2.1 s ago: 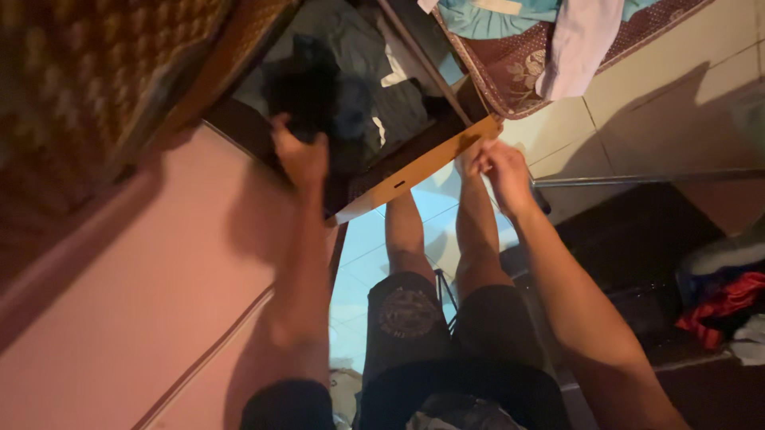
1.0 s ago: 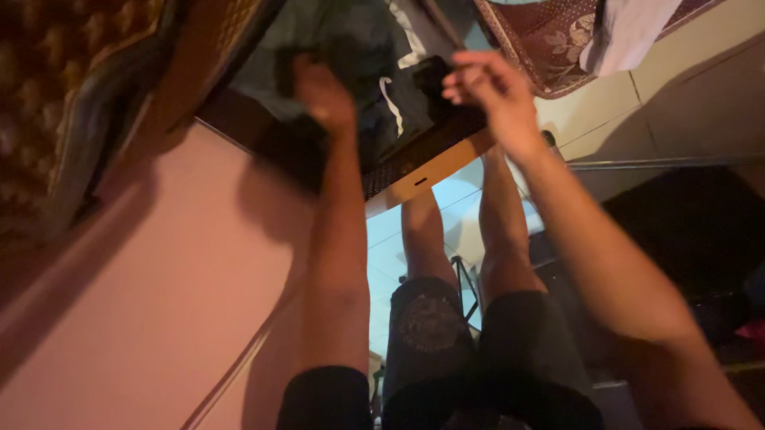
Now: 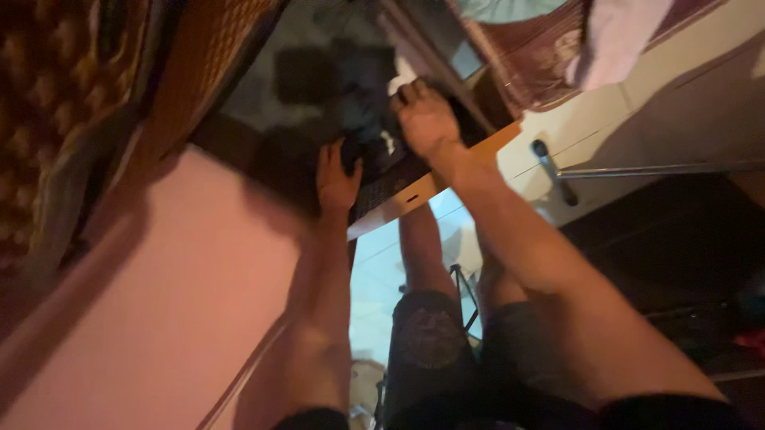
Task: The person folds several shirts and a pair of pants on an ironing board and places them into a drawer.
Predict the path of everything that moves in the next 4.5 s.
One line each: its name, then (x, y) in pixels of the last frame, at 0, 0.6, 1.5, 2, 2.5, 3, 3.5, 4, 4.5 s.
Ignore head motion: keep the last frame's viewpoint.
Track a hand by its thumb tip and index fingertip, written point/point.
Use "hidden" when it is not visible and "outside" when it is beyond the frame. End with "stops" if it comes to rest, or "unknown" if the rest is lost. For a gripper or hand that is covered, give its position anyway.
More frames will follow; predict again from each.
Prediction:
light gray folded garment: outside outside outside outside outside (505, 180) (386, 144) (400, 140) (372, 146)
left hand: (358, 159)/(342, 140) (369, 146)/(350, 140) outside outside outside (462, 227)/(443, 186) (367, 185)/(340, 157) (374, 171)/(334, 156) (646, 234)/(659, 198)
right hand: (408, 121)/(396, 101) (433, 163)/(420, 138) outside outside outside (541, 260)/(546, 254) (429, 261)/(425, 236) (457, 222)/(459, 204) (721, 347)/(732, 343)

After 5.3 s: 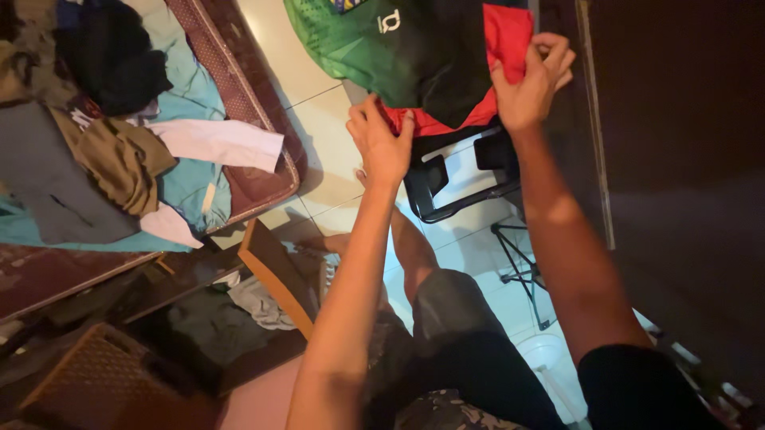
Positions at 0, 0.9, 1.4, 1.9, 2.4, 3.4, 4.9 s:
brown drawer with woven-pattern front: (281, 281) (281, 281) (281, 281) (281, 281) (301, 279) (206, 286) (206, 286)
red folded garment: (493, 84) (522, 201) (276, 365) (264, 308) (257, 307) hidden hidden
left hand: (410, 114)/(375, 93) (395, 191)/(395, 161) (269, 379)/(269, 341) (301, 317)/(292, 316) (283, 323)/(279, 320) (213, 375)/(210, 366) (288, 214)/(297, 205)
right hand: (494, 64)/(518, 54) (505, 238)/(511, 212) (263, 370)/(255, 360) (246, 307)/(234, 301) (289, 309)/(287, 290) (242, 326)/(220, 317) outside

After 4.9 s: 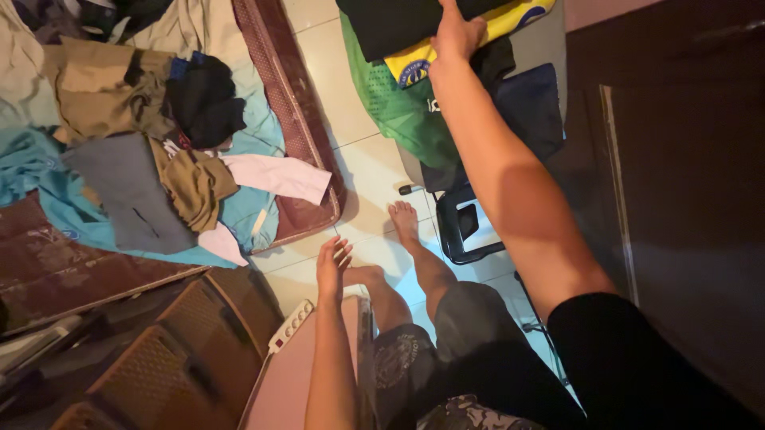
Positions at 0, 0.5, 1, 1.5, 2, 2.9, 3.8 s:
black T-shirt with white collar: (406, 21) outside (339, 160) (321, 265) (320, 300) outside outside
brown drawer with woven-pattern front: (149, 382) (149, 382) (149, 382) (204, 388) (305, 372) stops
left hand: (330, 244)/(338, 237) (310, 266)/(318, 256) (220, 410)/(221, 384) (230, 408)/(211, 382) (301, 378)/(291, 364) outside outside
right hand: outside/(462, 13) outside (357, 175)/(329, 139) (322, 276)/(309, 264) (305, 312)/(296, 302) (238, 418)/(242, 400) outside

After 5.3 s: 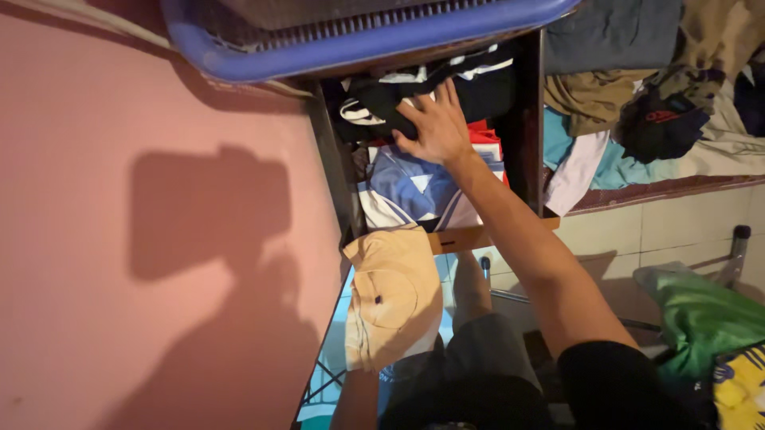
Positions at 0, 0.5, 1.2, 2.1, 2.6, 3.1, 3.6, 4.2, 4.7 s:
beige folded T-shirt: (392, 296) (397, 296) (402, 300) (448, 291) (427, 104) (422, 111) (429, 140) (428, 128) (427, 109)
left hand: (349, 288)/(389, 271) (356, 283)/(399, 266) (348, 290)/(394, 268) (390, 274)/(444, 265) (382, 126)/(361, 110) (374, 84)/(372, 97) (371, 100)/(368, 100) (352, 97)/(344, 96) (391, 122)/(365, 114)
right hand: (396, 134)/(400, 107) (390, 93)/(391, 73) (390, 123)/(391, 85) (483, 240)/(463, 231) (486, 102)/(488, 80) (470, 57)/(489, 58) (475, 71)/(478, 67) (474, 60)/(479, 55) (482, 84)/(501, 59)

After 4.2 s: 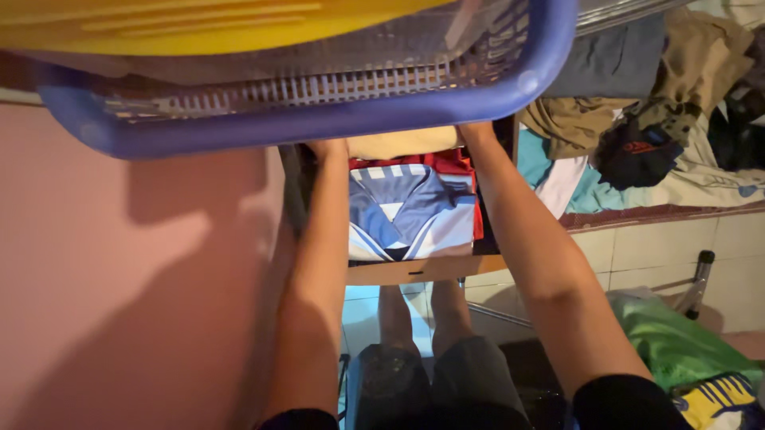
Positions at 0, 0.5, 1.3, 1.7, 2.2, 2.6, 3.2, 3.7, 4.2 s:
beige folded T-shirt: (403, 143) (398, 132) (401, 125) stops
left hand: (324, 105)/(316, 103) (356, 146)/(327, 136) (413, 262)/(409, 219) (395, 274)/(406, 249) (396, 274)/(405, 256) (396, 286)/(404, 257) (414, 296)/(421, 273) (446, 294)/(459, 267) (491, 379)/(512, 365)
right hand: (453, 80)/(459, 74) (455, 115)/(477, 89) (409, 264)/(416, 224) (421, 280)/(411, 246) (440, 284)/(420, 263) (437, 289)/(418, 264) (445, 290)/(437, 269) (456, 293)/(461, 269) outside

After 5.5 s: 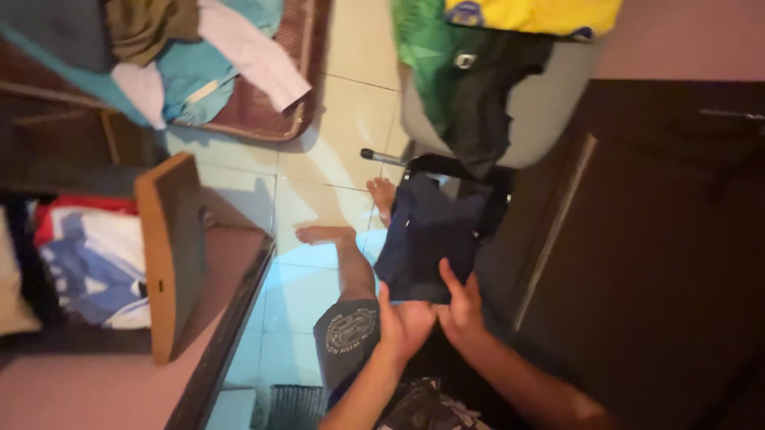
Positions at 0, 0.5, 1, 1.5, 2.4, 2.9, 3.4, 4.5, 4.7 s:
navy and blue folded shirts: (433, 236) (252, 272) (134, 314) (96, 276) (105, 274) (105, 274) (105, 274) (105, 274) hidden
yellow jersey with blue stripes: (532, 14) (532, 14) (532, 14) (532, 14) (532, 14) (532, 14) outside (45, 281) (27, 329)
left hand: (437, 303)/(432, 273) (219, 377)/(203, 359) (100, 355)/(101, 339) (115, 323)/(81, 337) (128, 262)/(91, 255) (150, 221)/(114, 227) (482, 28)/(485, 38) (94, 352)/(102, 309) (92, 391)/(93, 352)
right hand: (445, 267)/(448, 251) (291, 331)/(286, 298) (64, 272)/(60, 271) (78, 272)/(77, 246) (138, 260)/(101, 236) (577, 11)/(563, 21) (557, 18)/(548, 17) (83, 145)/(58, 140) (65, 254)/(27, 230)

